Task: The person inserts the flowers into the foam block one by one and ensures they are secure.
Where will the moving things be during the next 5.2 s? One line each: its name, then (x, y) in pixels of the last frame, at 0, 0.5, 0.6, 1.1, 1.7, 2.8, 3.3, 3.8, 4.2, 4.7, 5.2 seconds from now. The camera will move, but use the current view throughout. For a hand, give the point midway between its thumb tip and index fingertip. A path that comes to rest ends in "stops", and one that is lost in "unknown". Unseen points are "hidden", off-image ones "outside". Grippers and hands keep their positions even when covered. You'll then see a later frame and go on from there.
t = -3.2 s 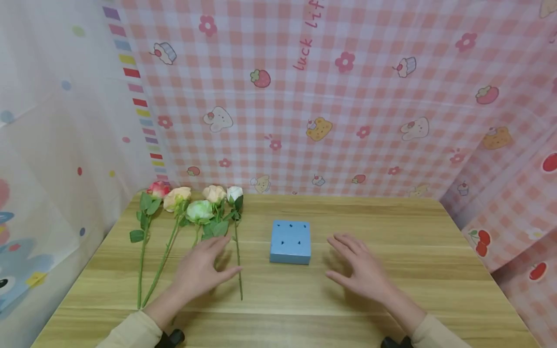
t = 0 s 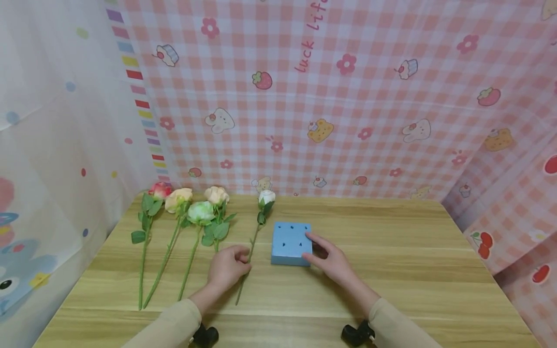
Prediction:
white rose: (257, 232) (257, 233) (257, 233) (254, 232) (263, 217) (283, 166) (299, 166) (312, 160) (314, 165) (316, 172) (316, 181)
left hand: (250, 254) (249, 255) (249, 254) (249, 253) (256, 243) (276, 206) (293, 200) (305, 192) (309, 194) (308, 199) (309, 204)

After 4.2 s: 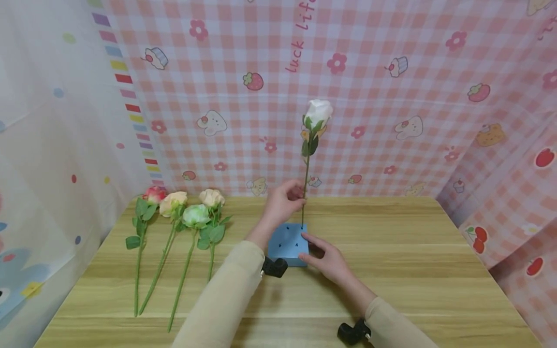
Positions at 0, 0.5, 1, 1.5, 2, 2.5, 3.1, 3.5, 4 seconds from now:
white rose: (307, 165) (310, 172) (310, 181) stops
left hand: (303, 194) (303, 199) (304, 205) (304, 206) (302, 208) (291, 208) (274, 221) (248, 229) (218, 241)

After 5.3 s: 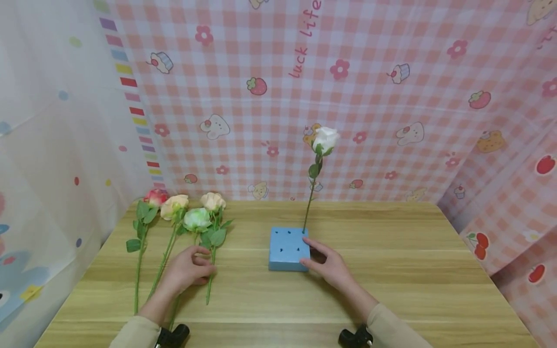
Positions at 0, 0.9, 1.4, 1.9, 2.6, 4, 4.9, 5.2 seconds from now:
peach rose with leafy stem: (214, 242) (218, 241) (225, 239) (230, 236) (244, 214) (276, 175) (293, 183) (294, 184)
left hand: (215, 257) (219, 258) (224, 256) (230, 252) (243, 238) (275, 205) (287, 207) (288, 208)

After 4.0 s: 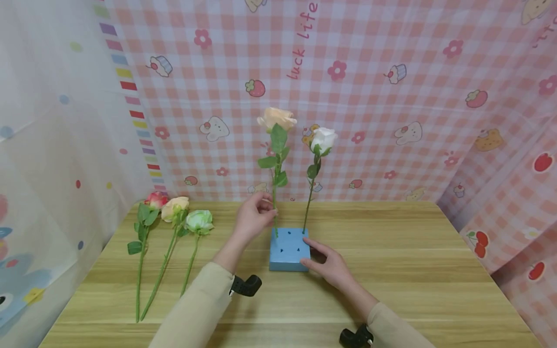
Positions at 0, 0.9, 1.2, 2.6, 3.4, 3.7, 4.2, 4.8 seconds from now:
peach rose with leafy stem: (275, 175) (291, 183) (292, 185) (294, 190) (296, 196) stops
left hand: (274, 206) (287, 208) (288, 209) (288, 213) (289, 217) stops

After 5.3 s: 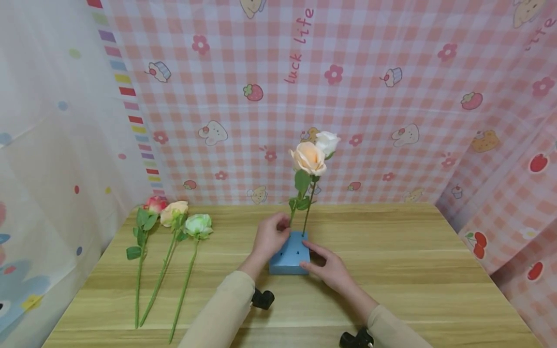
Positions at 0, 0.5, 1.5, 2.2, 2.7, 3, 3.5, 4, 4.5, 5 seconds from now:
left hand: (290, 223) (287, 225) (269, 248) (215, 253) (190, 262) (189, 272) (194, 277) stops

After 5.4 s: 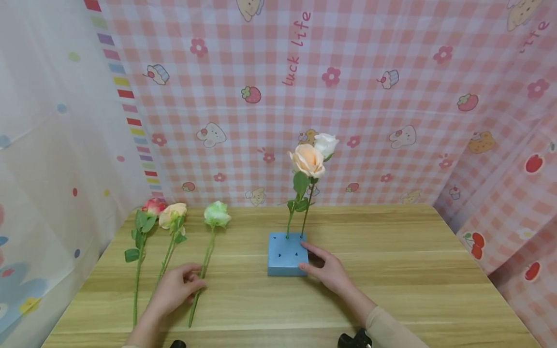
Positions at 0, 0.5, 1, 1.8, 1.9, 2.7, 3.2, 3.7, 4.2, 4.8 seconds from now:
light green rose: (210, 251) (223, 238) (233, 218) (249, 197) (250, 195) (264, 182) (269, 184) (272, 189) (268, 191) (268, 194)
left hand: (208, 270) (220, 258) (232, 243) (252, 225) (254, 222) (267, 207) (271, 206) (275, 207) (274, 209) (274, 213)

